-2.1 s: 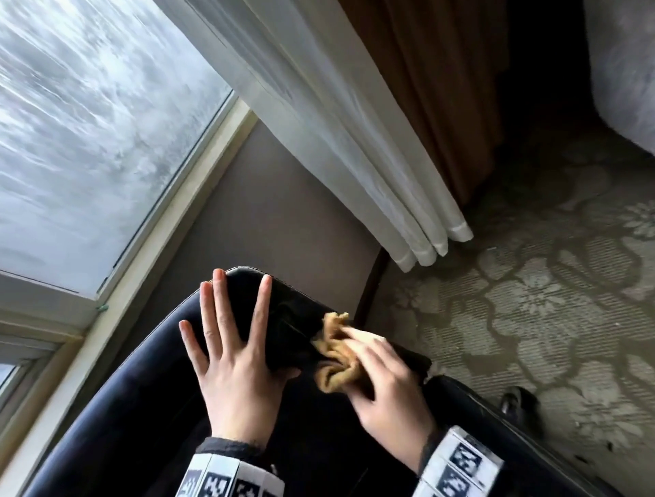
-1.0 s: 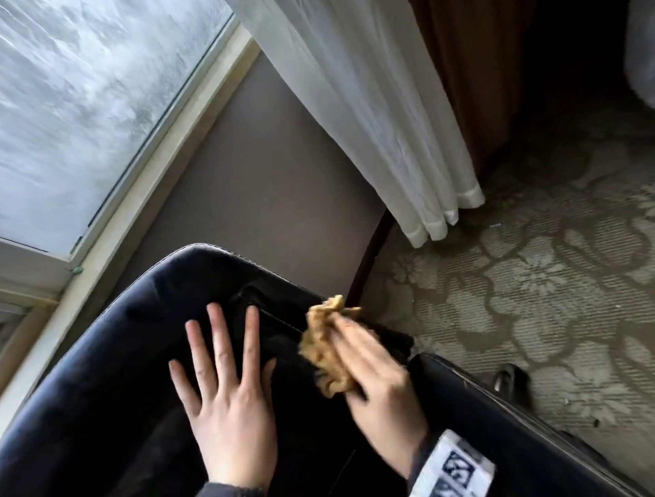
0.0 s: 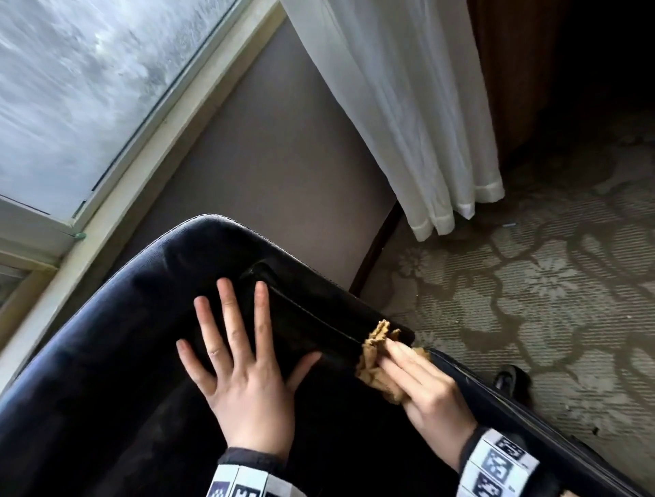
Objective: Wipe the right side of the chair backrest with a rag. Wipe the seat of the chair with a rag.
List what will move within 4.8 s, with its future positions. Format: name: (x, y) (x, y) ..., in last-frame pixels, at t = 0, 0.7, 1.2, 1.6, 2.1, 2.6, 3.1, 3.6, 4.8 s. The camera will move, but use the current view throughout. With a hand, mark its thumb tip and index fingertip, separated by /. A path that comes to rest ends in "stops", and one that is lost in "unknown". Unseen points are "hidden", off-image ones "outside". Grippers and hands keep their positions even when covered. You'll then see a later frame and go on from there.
tan cleaning rag: (383, 363) (365, 347) (364, 357) (416, 370) (417, 357) (415, 354) (491, 328) (425, 376) (405, 401)
left hand: (320, 352)/(254, 284) (316, 348)/(254, 284) (333, 375)/(310, 313) (353, 369)/(304, 309) (349, 367)/(300, 312) (352, 371)/(302, 314) (379, 407)/(344, 365) outside/(373, 464) outside
right hand: (410, 370)/(380, 353) (385, 347)/(363, 340) (382, 364)/(358, 350) (439, 382)/(413, 373) (420, 372)/(406, 342) (404, 350)/(400, 337) (492, 336)/(475, 310) (432, 388)/(413, 362) (408, 407)/(414, 401)

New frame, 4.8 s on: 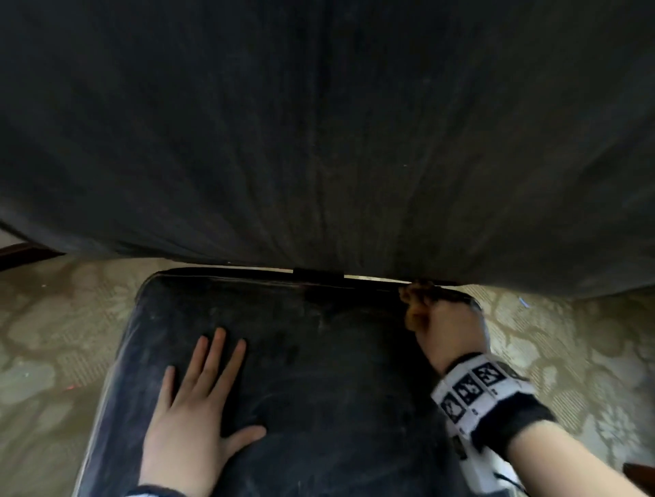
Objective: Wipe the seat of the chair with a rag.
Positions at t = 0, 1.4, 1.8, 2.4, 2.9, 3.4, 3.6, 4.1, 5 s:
tan cleaning rag: (417, 304) (206, 288) (139, 300) (103, 346) (84, 365) (98, 382) (114, 374) (105, 404) (89, 426)
left hand: (266, 434)/(244, 336) (224, 446)/(175, 361) (173, 476)/(145, 387) outside/(12, 450) (51, 493)/(14, 432) (115, 389)/(88, 362) (130, 426)/(112, 382) (99, 462)/(108, 414) (91, 475)/(96, 424)
right hand: (420, 313)/(421, 315) (215, 291)/(211, 285) (154, 304)/(138, 296) (128, 360)/(109, 357) (96, 380)/(92, 374) (152, 358)/(136, 306) (150, 363)/(131, 304) (149, 362)/(137, 306) (139, 430)/(81, 378)

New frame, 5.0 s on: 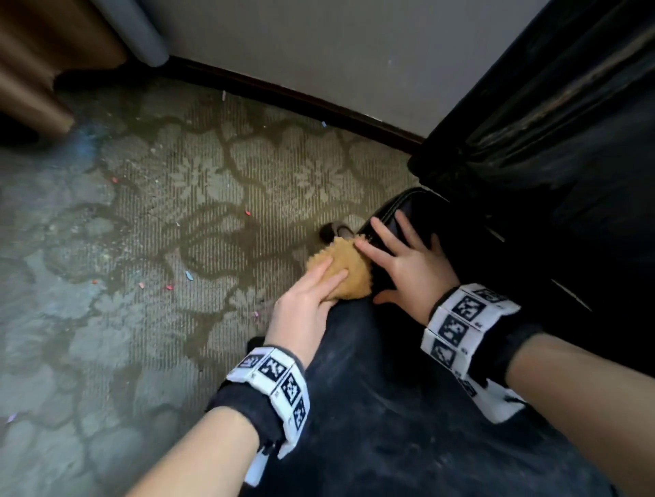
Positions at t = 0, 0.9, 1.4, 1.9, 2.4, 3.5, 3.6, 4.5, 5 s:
tan cleaning rag: (342, 270) (275, 377) (240, 427) (234, 441) (251, 412) (370, 269) (385, 258) (649, 381) outside
left hand: (329, 301)/(347, 272) (239, 413)/(280, 381) (212, 470)/(251, 443) outside/(241, 459) (226, 465)/(265, 433) (350, 318)/(382, 227) (362, 319)/(399, 230) (415, 361)/(410, 298) outside/(578, 433)
right hand: (372, 297)/(353, 235) (349, 324)/(327, 262) (346, 328)/(325, 265) (346, 328)/(325, 267) (349, 329)/(325, 266) (362, 285)/(334, 274) (382, 273)/(362, 265) (633, 400)/(636, 366) outside

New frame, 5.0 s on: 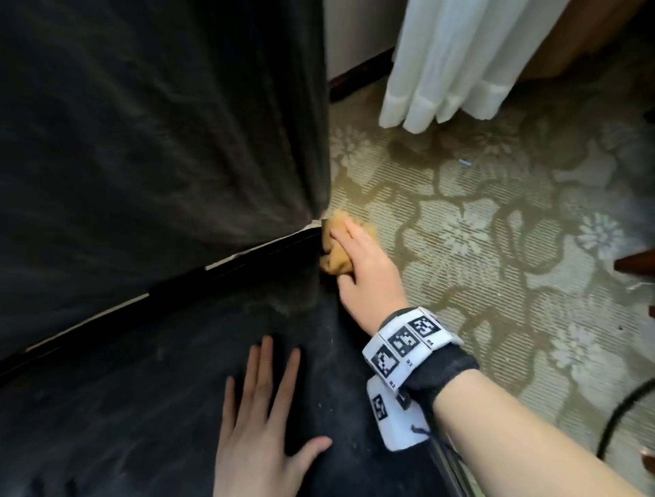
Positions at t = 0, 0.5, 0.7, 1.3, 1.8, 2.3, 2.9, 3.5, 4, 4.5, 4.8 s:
tan cleaning rag: (341, 243) (335, 263) (372, 319) (384, 334) (408, 343) (428, 411) (407, 410) (428, 430) (463, 452) (467, 484) outside
left hand: (334, 450)/(297, 353) (353, 411)/(306, 325) (354, 415)/(308, 323) (352, 413)/(315, 330) (350, 412)/(315, 333) (348, 418)/(316, 337) (375, 462)/(336, 364) (376, 462)/(337, 364) outside/(367, 404) outside/(367, 403) outside/(365, 401)
right hand: (342, 273)/(329, 228) (334, 262)/(332, 218) (392, 324)/(358, 310) (396, 345)/(369, 311) (415, 359)/(395, 321) (425, 414)/(415, 370) (400, 420)/(395, 370) (433, 438)/(416, 397) (460, 449)/(448, 402) (460, 488)/(460, 436) outside/(456, 465)

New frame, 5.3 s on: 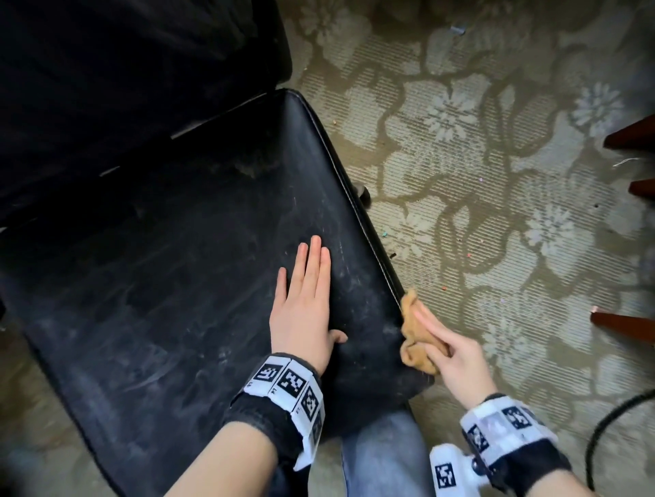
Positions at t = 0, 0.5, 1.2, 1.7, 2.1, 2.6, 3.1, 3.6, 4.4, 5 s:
tan cleaning rag: (419, 333) (435, 348) (370, 254) (318, 210) (278, 156) (291, 111) (291, 113) (324, 138) (360, 198) (369, 231)
left hand: (346, 327)/(318, 243) (346, 327)/(319, 242) (336, 312)/(295, 230) (326, 304)/(268, 226) (324, 312)/(270, 235) (294, 293)/(236, 220) (288, 288)/(229, 214) (284, 295)/(229, 221) (287, 296)/(233, 222) (285, 296)/(237, 222)
right hand: (419, 346)/(411, 308) (430, 362)/(431, 317) (364, 271)/(367, 220) (310, 237)/(290, 200) (285, 165)/(265, 119) (297, 131)/(281, 82) (297, 108)/(283, 78) (325, 140)/(314, 107) (361, 200)/(358, 176) (362, 241)/(365, 207)

